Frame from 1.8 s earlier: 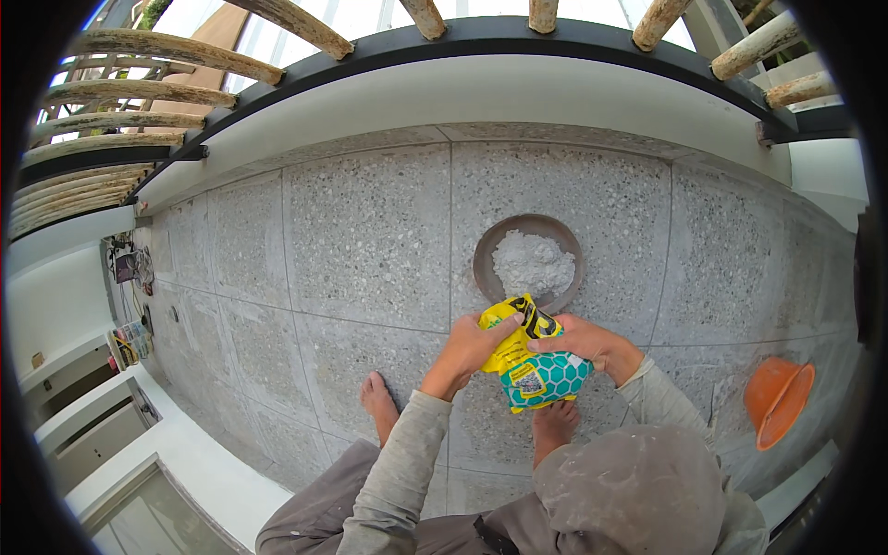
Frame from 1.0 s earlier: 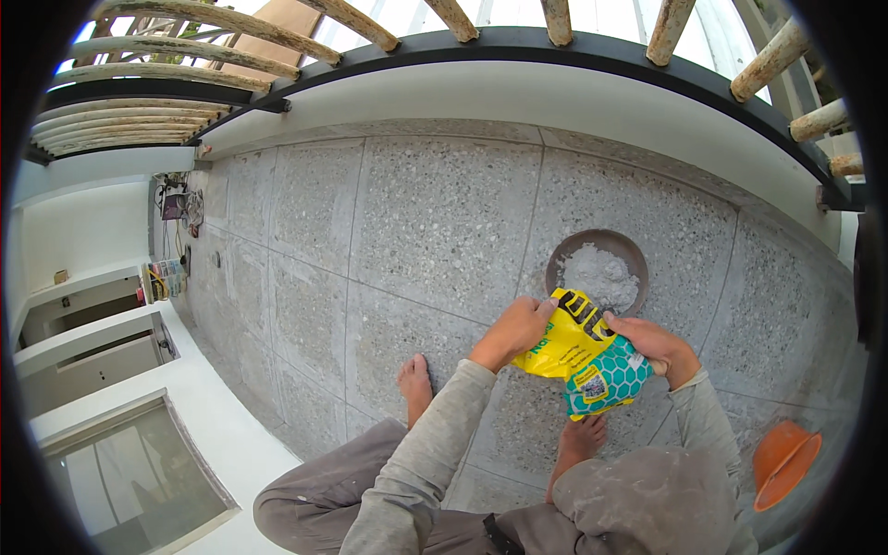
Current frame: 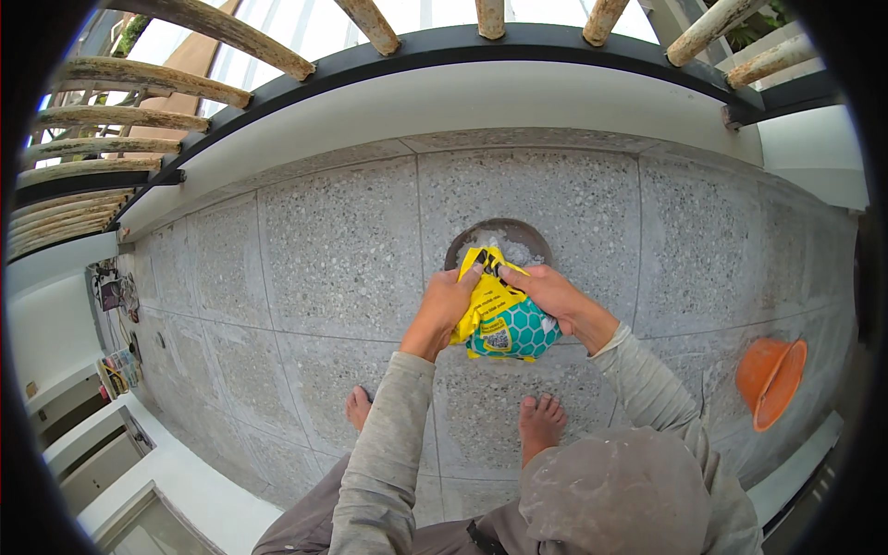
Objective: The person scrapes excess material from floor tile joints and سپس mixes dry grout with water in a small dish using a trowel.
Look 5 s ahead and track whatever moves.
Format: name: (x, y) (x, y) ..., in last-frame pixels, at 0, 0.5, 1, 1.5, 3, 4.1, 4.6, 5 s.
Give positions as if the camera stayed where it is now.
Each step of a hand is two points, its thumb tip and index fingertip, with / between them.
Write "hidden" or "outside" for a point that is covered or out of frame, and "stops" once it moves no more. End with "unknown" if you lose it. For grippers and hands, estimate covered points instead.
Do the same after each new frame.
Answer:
yellow and teal grout bag: (502, 311) (528, 357) (490, 343) (511, 348) (356, 330) (302, 228) (192, 355) (134, 449)
round brown dish of grout: (499, 247) (499, 247) (499, 247) (499, 247) (498, 269) (520, 263) (531, 238) (391, 283)
left hand: (482, 262)/(489, 278) (511, 311)/(518, 327) (459, 300)/(469, 308) (479, 289)/(489, 301) (315, 359)/(323, 333) (295, 203)/(298, 196) (218, 302)/(221, 299) (178, 438)/(183, 431)
right hand: (503, 263)/(490, 285) (521, 324)/(513, 332) (474, 303)/(471, 319) (482, 286)/(481, 310) (536, 296)/(549, 279) (569, 273)/(563, 263) (584, 255)/(577, 240) (450, 304)/(446, 272)

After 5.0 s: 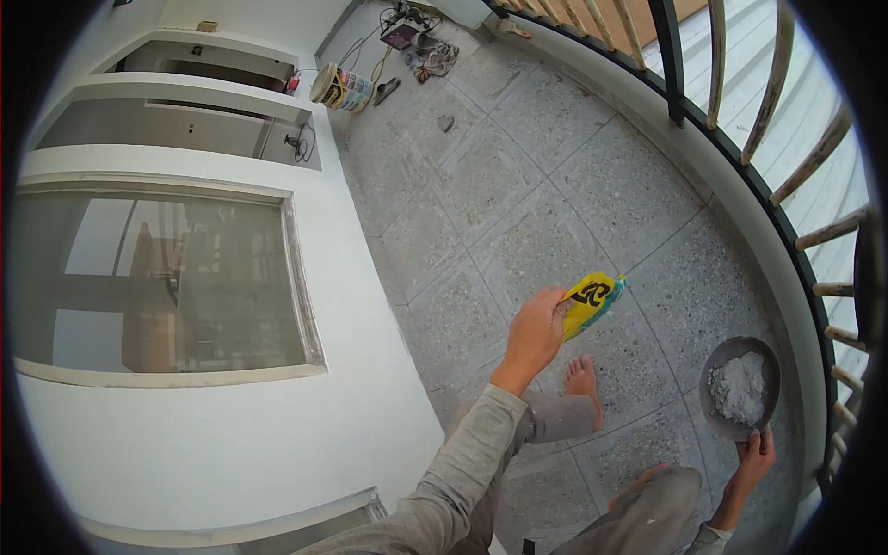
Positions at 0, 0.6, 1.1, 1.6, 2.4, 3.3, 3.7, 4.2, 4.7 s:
yellow and teal grout bag: (590, 302) (304, 304) (269, 228) (301, 170) (299, 151) (286, 163) stops
round brown dish of grout: (740, 387) (453, 119) (365, 46) (346, 38) (312, 65) (307, 89) (295, 87) (280, 75) (263, 63)
left hand: (565, 300)/(565, 295) (262, 286)/(271, 288) (240, 216)/(245, 220) (279, 159)/(283, 164) (283, 147)/(287, 148) (283, 143)/(276, 156) (274, 95)/(288, 104) (281, 82)/(291, 93) (275, 50)/(276, 70)
right hand: (757, 429)/(759, 415) (506, 107)/(512, 104) (373, 15)/(384, 19) (350, 14)/(355, 18) (314, 49)/(316, 52) (307, 75)/(309, 78) (294, 74)/(297, 79) (287, 63)/(290, 69) (307, 80)/(309, 84)

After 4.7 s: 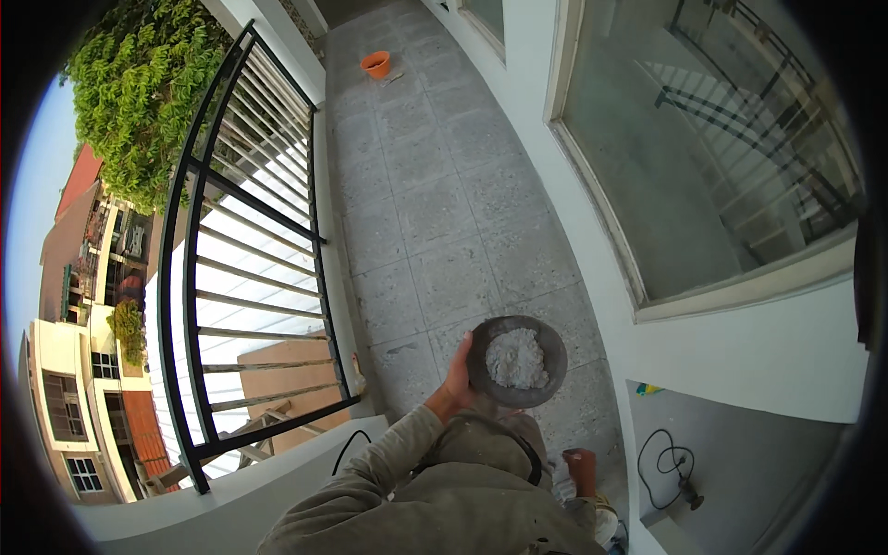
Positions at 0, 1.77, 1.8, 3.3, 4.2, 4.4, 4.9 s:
round brown dish of grout: (516, 361) (352, 54) (354, 54) (377, 64) (371, 68) (374, 66) (378, 63)
left hand: (468, 330)/(498, 330) (333, 59)/(342, 61) (335, 58)/(344, 60) (363, 68)/(370, 71) (357, 71)/(364, 76) (360, 69)/(368, 73) (363, 67)/(372, 70)
right hand: (562, 451)/(566, 449) (396, 43)/(397, 47) (394, 43)/(394, 48) (375, 55)/(374, 58) (384, 61)/(384, 62) (376, 54)/(377, 58) (379, 55)/(381, 54)

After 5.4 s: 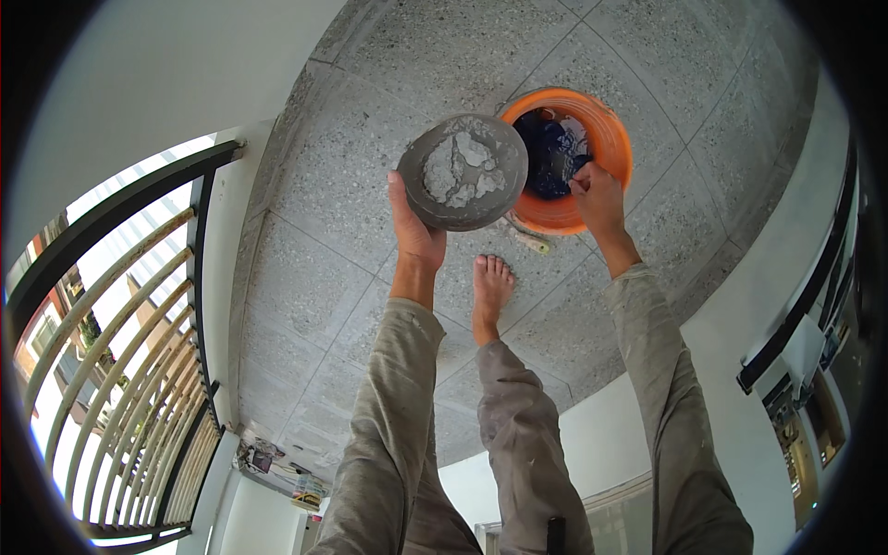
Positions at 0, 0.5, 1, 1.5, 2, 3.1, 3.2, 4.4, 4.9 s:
round brown dish of grout: (462, 172) (429, 207) (408, 275) (360, 384) outside hidden hidden outside outside
small metal trowel: (524, 237) (524, 237) (523, 223) (501, 378) hidden hidden hidden hidden hidden
left hand: (386, 169)/(421, 150) (349, 217)/(387, 190) (338, 292)/(371, 263) (297, 402)/(326, 363) outside/(235, 535) outside outside outside outside
right hand: (579, 177)/(582, 172) (568, 201)/(563, 175) (538, 240)/(541, 218) (520, 401)/(527, 380) unknown

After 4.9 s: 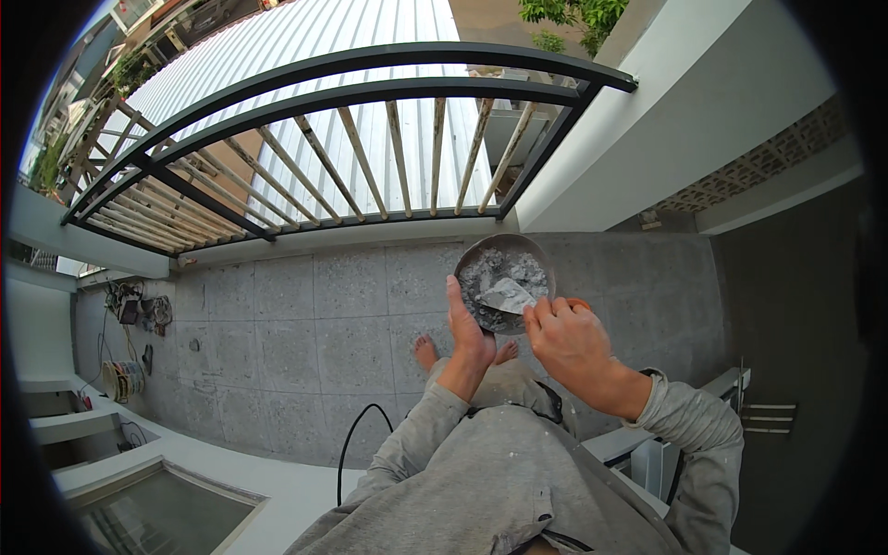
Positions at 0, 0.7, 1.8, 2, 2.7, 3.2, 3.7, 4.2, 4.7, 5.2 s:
round brown dish of grout: (504, 283) (507, 290) (473, 264) (469, 259) (469, 246) (456, 242) (482, 282) (480, 310) (480, 304) (482, 287)
small metal trowel: (511, 298) (503, 303) (515, 305) (521, 316) (525, 305) (559, 329) (531, 252) (540, 297) (540, 329) (525, 325)
left hand: (446, 275)/(475, 263) (451, 283)/(480, 272) (413, 259)/(446, 243) (409, 252)/(445, 236) (407, 256)/(437, 235) (395, 253)/(423, 231) (422, 260)/(454, 252) (435, 255)/(466, 266) (431, 264)/(464, 267) (425, 267)/(453, 261)
right hand: (540, 332)/(541, 310) (533, 337)/(529, 315) (570, 323)/(547, 310) (574, 330)/(551, 320) (549, 332)/(536, 325) (578, 359)/(568, 350) (585, 269)/(571, 249) (582, 292)/(570, 280) (563, 341)/(555, 327) (540, 342)/(541, 324)

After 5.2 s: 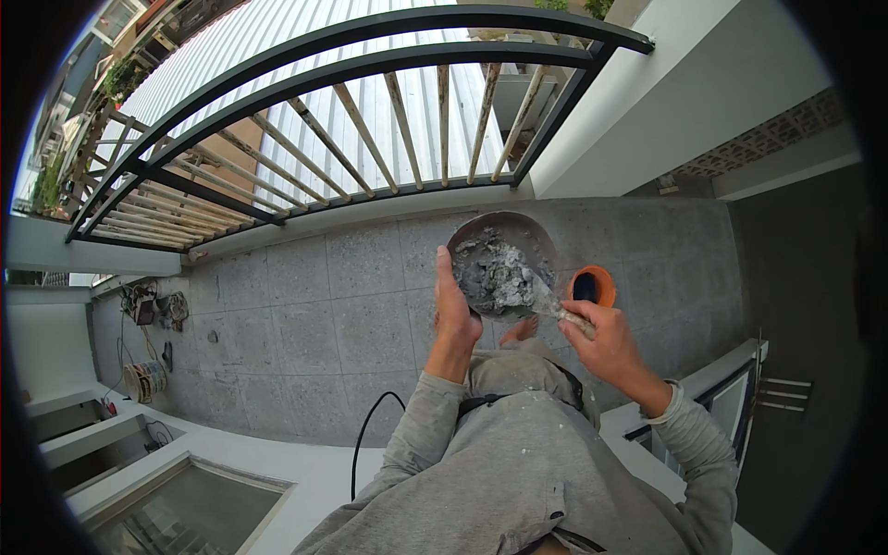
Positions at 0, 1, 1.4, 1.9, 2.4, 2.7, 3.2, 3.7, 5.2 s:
round brown dish of grout: (501, 264) (503, 252) (491, 250) (483, 251) (492, 267) (480, 261) (492, 252) (503, 254) (494, 246)
small metal trowel: (548, 304) (526, 277) (522, 302) (546, 318) (556, 276) (543, 295) (538, 293) (508, 272) (527, 315)
left hand: (439, 246)/(469, 237) (434, 241)/(467, 223) (423, 231)/(459, 218) (418, 242)/(452, 228) (426, 226)/(462, 223) (414, 238)/(446, 227) (426, 251)/(456, 236) (435, 246)/(467, 231) (422, 228)/(460, 215)
right hand: (564, 323)/(565, 303) (582, 315)/(556, 287) (589, 323)/(552, 310) (611, 339)/(582, 326) (598, 265)/(592, 263) (575, 295)/(564, 297) (562, 311)/(551, 302) (545, 326)/(532, 290) (592, 336)/(559, 324)

